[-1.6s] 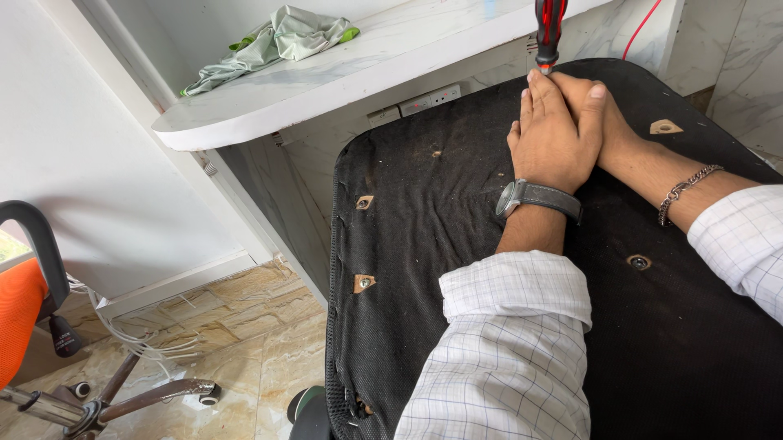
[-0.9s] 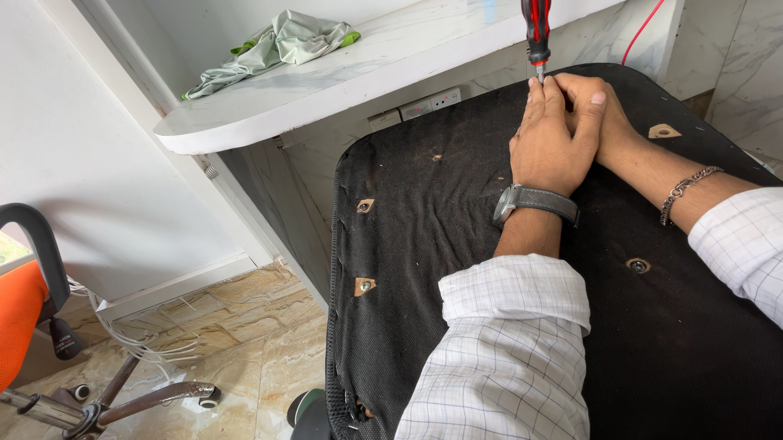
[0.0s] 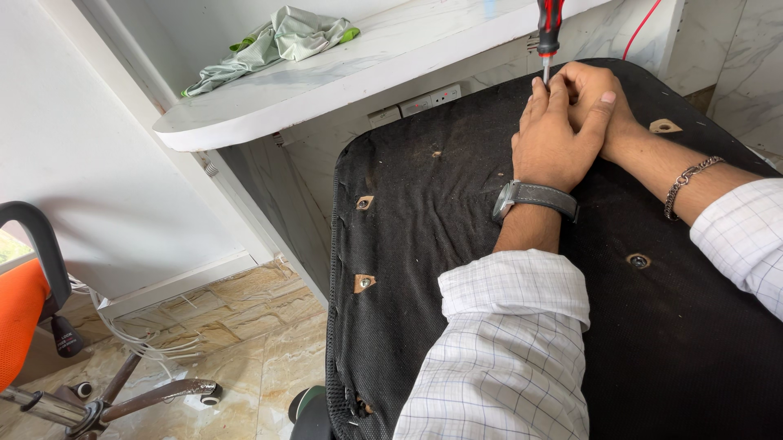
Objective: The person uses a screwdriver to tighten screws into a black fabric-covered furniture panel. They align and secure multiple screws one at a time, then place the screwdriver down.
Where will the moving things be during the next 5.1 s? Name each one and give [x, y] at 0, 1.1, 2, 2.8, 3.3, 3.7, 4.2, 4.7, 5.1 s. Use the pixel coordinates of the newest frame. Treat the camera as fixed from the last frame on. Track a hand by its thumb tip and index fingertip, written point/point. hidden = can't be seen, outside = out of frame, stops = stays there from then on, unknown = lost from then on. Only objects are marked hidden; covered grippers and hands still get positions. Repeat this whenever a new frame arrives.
red and black screwdriver: [548, 46] [548, 50] [544, 51] [548, 56] [538, 55] [547, 51] [535, 54] [538, 57] [530, 58]
left hand: [611, 99]/[554, 77] [592, 91]/[552, 74] [586, 88]/[550, 75] [570, 83]/[558, 81] [582, 88]/[548, 76] [591, 89]/[549, 78] [589, 88]/[542, 77] [591, 88]/[537, 77] [586, 86]/[546, 88]

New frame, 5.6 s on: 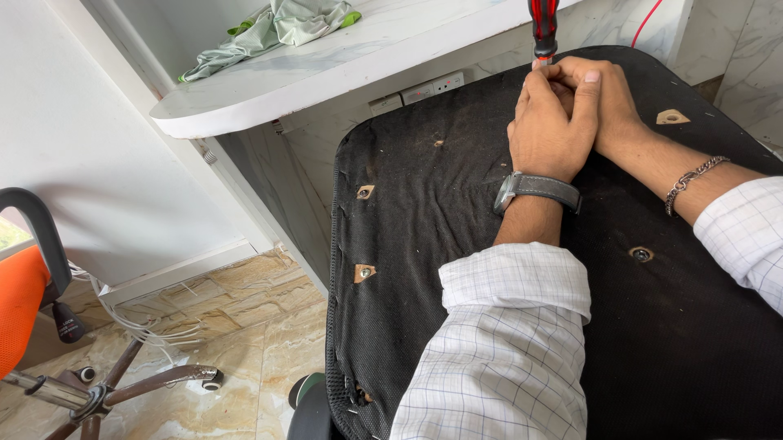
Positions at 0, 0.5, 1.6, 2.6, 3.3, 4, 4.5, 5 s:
red and black screwdriver: [544, 44] [545, 42] [547, 43] [549, 133] [635, 193] [592, 208] [606, 213] [617, 207]
left hand: [593, 75]/[552, 76] [594, 76]/[555, 75] [598, 78]/[556, 76] [529, 129]/[541, 170] [631, 235]/[632, 262] [615, 233]/[610, 288] [517, 189]/[544, 270] [424, 148]/[498, 185]
right hand: [545, 80]/[545, 85] [550, 82]/[550, 87] [548, 83]/[554, 83] [614, 96]/[619, 146] [683, 197]/[686, 230] [695, 208]/[710, 250] [725, 226]/[764, 223] unknown

